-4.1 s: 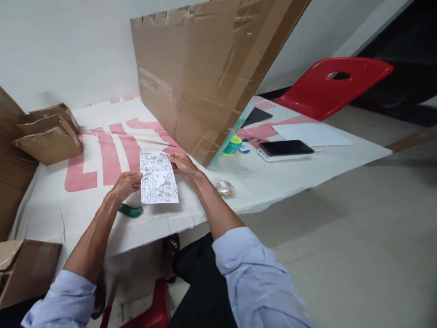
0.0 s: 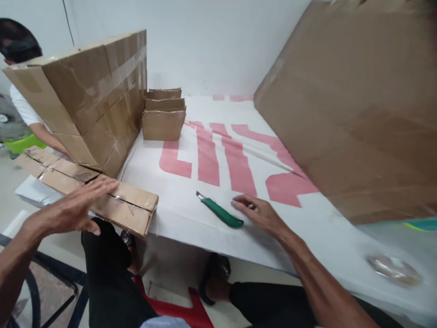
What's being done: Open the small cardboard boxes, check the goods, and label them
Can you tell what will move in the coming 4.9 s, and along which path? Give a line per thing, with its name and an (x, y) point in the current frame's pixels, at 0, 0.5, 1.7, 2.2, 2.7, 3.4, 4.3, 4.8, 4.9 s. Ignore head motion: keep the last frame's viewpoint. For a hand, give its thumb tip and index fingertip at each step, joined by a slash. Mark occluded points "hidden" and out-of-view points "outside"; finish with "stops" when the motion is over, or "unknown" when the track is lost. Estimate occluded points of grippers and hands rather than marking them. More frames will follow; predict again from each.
green utility knife: (221, 211) (216, 205) (247, 223) (256, 297) (253, 326) outside outside (300, 294) (264, 278)
small cardboard box: (127, 208) (153, 206) (194, 224) (217, 289) outside (202, 291) (202, 286) (178, 274) (180, 274)
left hand: (99, 225)/(116, 185) (138, 219)/(148, 184) (169, 239)/(146, 194) (189, 294)/(174, 235) (187, 318)/(173, 259) (176, 288)/(169, 243) (172, 282)/(169, 243) (150, 273)/(151, 238) (150, 273)/(153, 237)
right hand: (231, 203)/(234, 204) (220, 211)/(220, 209) (243, 218)/(234, 221) (250, 259)/(240, 249) (249, 275)/(238, 263) (240, 300)/(232, 279) (216, 259)/(220, 247) (272, 238)/(264, 226) (250, 235)/(245, 225)

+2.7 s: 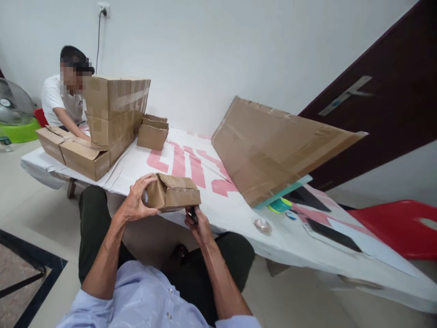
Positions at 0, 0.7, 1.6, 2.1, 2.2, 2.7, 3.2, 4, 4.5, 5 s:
green utility knife: (192, 214) (187, 196) (177, 190) (209, 192) (199, 197) (203, 201) (212, 209) stops
small cardboard box: (172, 193) (171, 199) (171, 197) (158, 194) (159, 194) (159, 190) (161, 194) (164, 193) (142, 173) (139, 172)
yellow snack box: hidden hidden hidden hidden hidden hidden (163, 194) (159, 191) (179, 158) (181, 202)
left hand: (161, 213)/(159, 180) (154, 215)/(155, 186) (152, 212)/(154, 187) (139, 208)/(144, 184) (139, 208)/(145, 184) (142, 207)/(143, 172) (140, 205)/(144, 172) (143, 205)/(144, 172) (129, 175)/(126, 153) (166, 214)/(165, 187)
right hand: (195, 206)/(192, 210) (187, 198)/(186, 197) (179, 193)/(182, 190) (209, 193)/(206, 191) (200, 198)/(198, 196) (178, 194)/(178, 185) (173, 205)/(172, 206) (167, 195)/(162, 189) (196, 159)/(191, 149) (179, 184)/(175, 174)

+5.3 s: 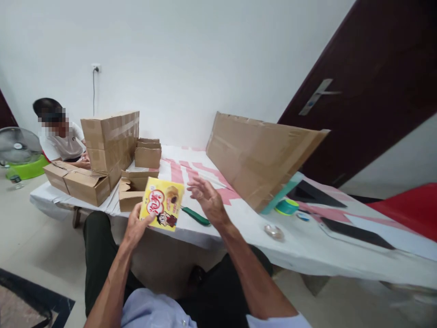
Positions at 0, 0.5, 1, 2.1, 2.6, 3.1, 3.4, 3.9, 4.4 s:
yellow snack box: (162, 204) (162, 205) (162, 221) (169, 213) stops
left hand: (159, 216)/(152, 205) (156, 215)/(152, 206) (146, 221)/(141, 207) (156, 225)/(148, 203) (153, 224)/(148, 203) (154, 224)/(147, 204) (154, 224)/(148, 204) (154, 225)/(149, 205) (155, 229)/(148, 206)
right hand: (187, 192)/(185, 182) (172, 216)/(169, 205) (178, 220)/(178, 213) (179, 221)/(184, 213) (178, 221)/(183, 214) stops

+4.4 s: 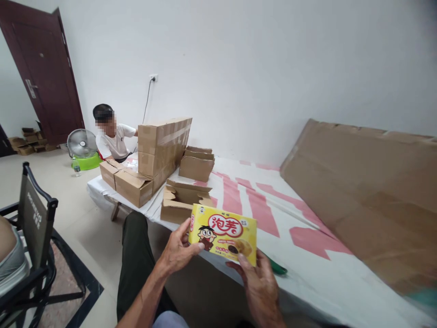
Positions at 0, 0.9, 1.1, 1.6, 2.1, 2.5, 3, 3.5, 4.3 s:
small cardboard box: (183, 201) (183, 201) (183, 201) (183, 201) (183, 201) (183, 201) (183, 201) (191, 204) (207, 213)
yellow snack box: (223, 235) (216, 235) (216, 236) (218, 235) (223, 233) (225, 232) (242, 239) (275, 239) (270, 202)
left hand: (207, 247)/(196, 217) (203, 247)/(195, 225) (201, 244)/(196, 227) (203, 244)/(197, 225) (206, 241)/(199, 219) (207, 241)/(198, 215) (189, 223)/(180, 202) (174, 201)/(177, 196) (184, 214)/(185, 208)
right hand: (238, 250)/(243, 244) (234, 254)/(237, 247) (234, 253)/(235, 246) (237, 254)/(238, 248) (242, 253)/(245, 245) (245, 254)/(249, 242) (260, 259)/(259, 252) (281, 261)/(291, 261) (265, 215)/(283, 220)

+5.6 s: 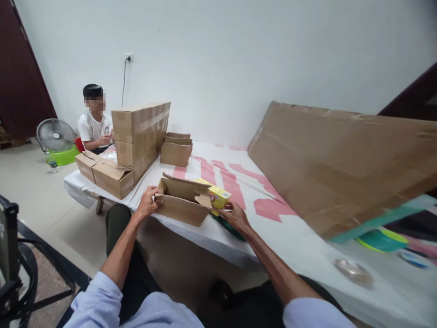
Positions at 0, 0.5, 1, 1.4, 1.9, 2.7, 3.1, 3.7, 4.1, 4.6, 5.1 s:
green utility knife: (229, 226) (229, 226) (229, 226) (229, 226) (229, 226) (229, 226) (229, 226) (229, 226) (240, 203) (242, 205) (237, 218)
small cardboard box: (183, 201) (178, 196) (172, 194) (172, 193) (170, 191) (171, 192) (172, 187) (172, 154) (173, 152) (172, 156) (172, 156)
yellow snack box: (215, 195) (212, 193) (209, 191) (206, 191) (205, 188) (180, 160) (178, 155) hidden hidden hidden hidden
left hand: (160, 203)/(162, 197) (156, 198)/(157, 192) (148, 193)/(142, 184) (173, 201)/(171, 181) (171, 194)/(170, 182) (179, 202)/(173, 211) (183, 196)/(174, 206) (183, 163)/(179, 168) (186, 162)/(182, 164) (174, 162)/(176, 168) (165, 183)/(169, 190)
right hand: (213, 208)/(221, 204) (213, 205)/(220, 202) (212, 204)/(218, 200) (210, 204)/(216, 199) (206, 201)/(212, 197) (184, 168)/(187, 164) (190, 165)/(191, 159) (237, 217)/(235, 214) (235, 224)/(233, 220) (236, 224)/(234, 220) (233, 226)/(234, 224)

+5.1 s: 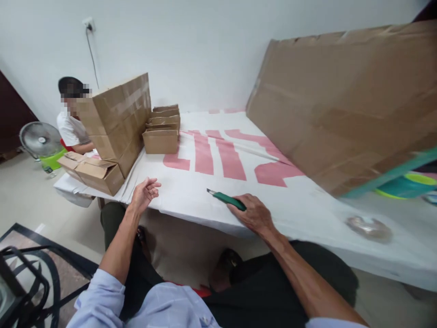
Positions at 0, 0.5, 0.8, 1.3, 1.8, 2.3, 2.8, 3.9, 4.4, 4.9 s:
green utility knife: (227, 200) (225, 200) (224, 198) (225, 198) (224, 199) (225, 199) (228, 197) (233, 196) (235, 198) (237, 200)
small cardboard box: (101, 176) (100, 176) (99, 175) (125, 180) (133, 182) (168, 187) (176, 191) (184, 192) (187, 196) (191, 196)
left hand: (149, 176)/(155, 182) (109, 181)/(99, 172) (109, 182)/(104, 173) (139, 189)/(136, 181) (115, 177)/(108, 173) (148, 201)/(137, 180) (157, 211)/(148, 181) (164, 212)/(154, 180) (167, 215)/(157, 182) (170, 219)/(157, 184)

